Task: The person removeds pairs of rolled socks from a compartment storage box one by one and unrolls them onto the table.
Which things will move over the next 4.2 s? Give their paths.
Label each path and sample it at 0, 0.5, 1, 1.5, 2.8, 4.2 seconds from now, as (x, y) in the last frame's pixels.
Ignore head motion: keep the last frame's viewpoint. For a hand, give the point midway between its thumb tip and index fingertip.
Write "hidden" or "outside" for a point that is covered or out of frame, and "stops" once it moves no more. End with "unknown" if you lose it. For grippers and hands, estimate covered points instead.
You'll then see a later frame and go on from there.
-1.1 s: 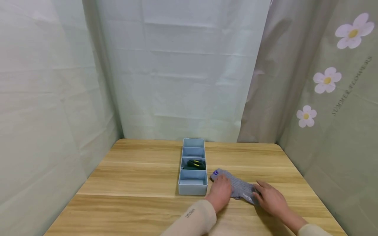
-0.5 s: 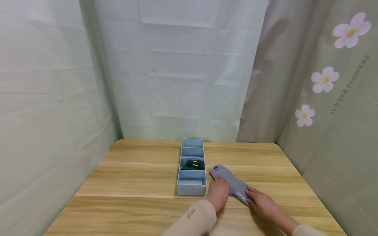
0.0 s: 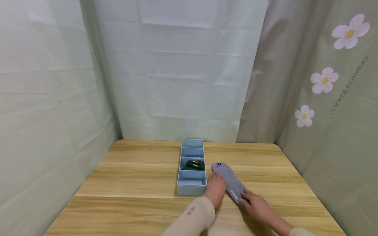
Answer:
left hand: (213, 182) (222, 192) (220, 187) (214, 184) (215, 194) (220, 190)
right hand: (235, 197) (238, 202) (232, 203) (231, 200) (233, 184) (240, 183)

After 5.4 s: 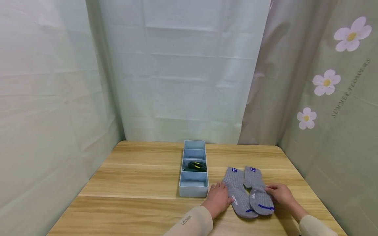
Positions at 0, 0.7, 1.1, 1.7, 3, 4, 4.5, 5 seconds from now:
left hand: (223, 196) (226, 197) (229, 200) (231, 195) (192, 157) (189, 164) (189, 166) (190, 169)
right hand: (260, 190) (259, 189) (256, 192) (255, 186) (216, 165) (197, 176) stops

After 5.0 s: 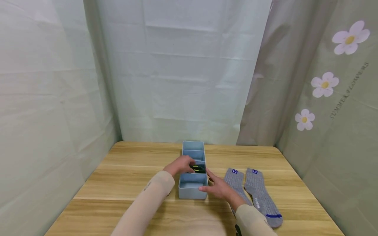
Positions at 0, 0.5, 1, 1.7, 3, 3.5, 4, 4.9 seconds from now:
pair of dark green socks with yellow marks: (197, 168) (198, 169) (198, 169) (198, 169) (195, 167) (192, 161) (179, 162) (172, 172)
left hand: (189, 170) (188, 173) (189, 171) (189, 172) (190, 166) (187, 159) (173, 160) (166, 167)

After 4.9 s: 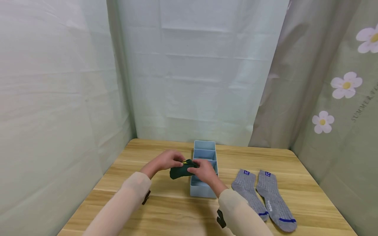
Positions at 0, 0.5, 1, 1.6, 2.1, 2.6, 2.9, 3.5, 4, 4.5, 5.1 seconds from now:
pair of dark green socks with yellow marks: (183, 169) (189, 158) (184, 156) (181, 158) (176, 161) (178, 170) (176, 168) (168, 183) (168, 189) stops
left hand: (177, 164) (171, 160) (172, 158) (172, 152) (170, 154) (173, 160) (168, 163) (163, 178) (163, 182) stops
right hand: (182, 166) (189, 157) (184, 157) (175, 167) (177, 163) (176, 160) (176, 159) (168, 184) (169, 191) (164, 198) (163, 207)

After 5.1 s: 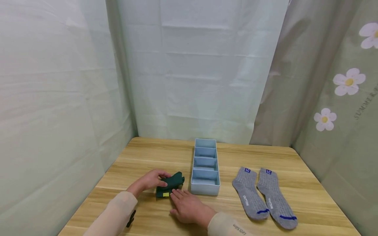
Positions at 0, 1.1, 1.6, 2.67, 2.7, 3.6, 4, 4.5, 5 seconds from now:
pair of dark green socks with yellow marks: (169, 185) (168, 183) (169, 182) (168, 180) (168, 180) (168, 177) stops
left hand: (162, 182) (161, 177) (161, 175) (158, 171) (158, 171) (155, 164) (155, 164) (151, 158) (152, 159)

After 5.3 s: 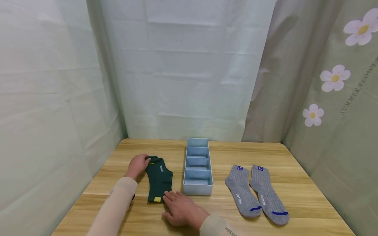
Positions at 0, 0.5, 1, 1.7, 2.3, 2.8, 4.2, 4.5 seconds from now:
pair of dark green socks with yellow marks: (159, 178) (160, 179) (160, 178) (160, 178) (160, 177) (157, 175) (151, 175) (150, 175)
left hand: (142, 159) (144, 167) (146, 165) (149, 165) (138, 169) (131, 174) (121, 186) (122, 181)

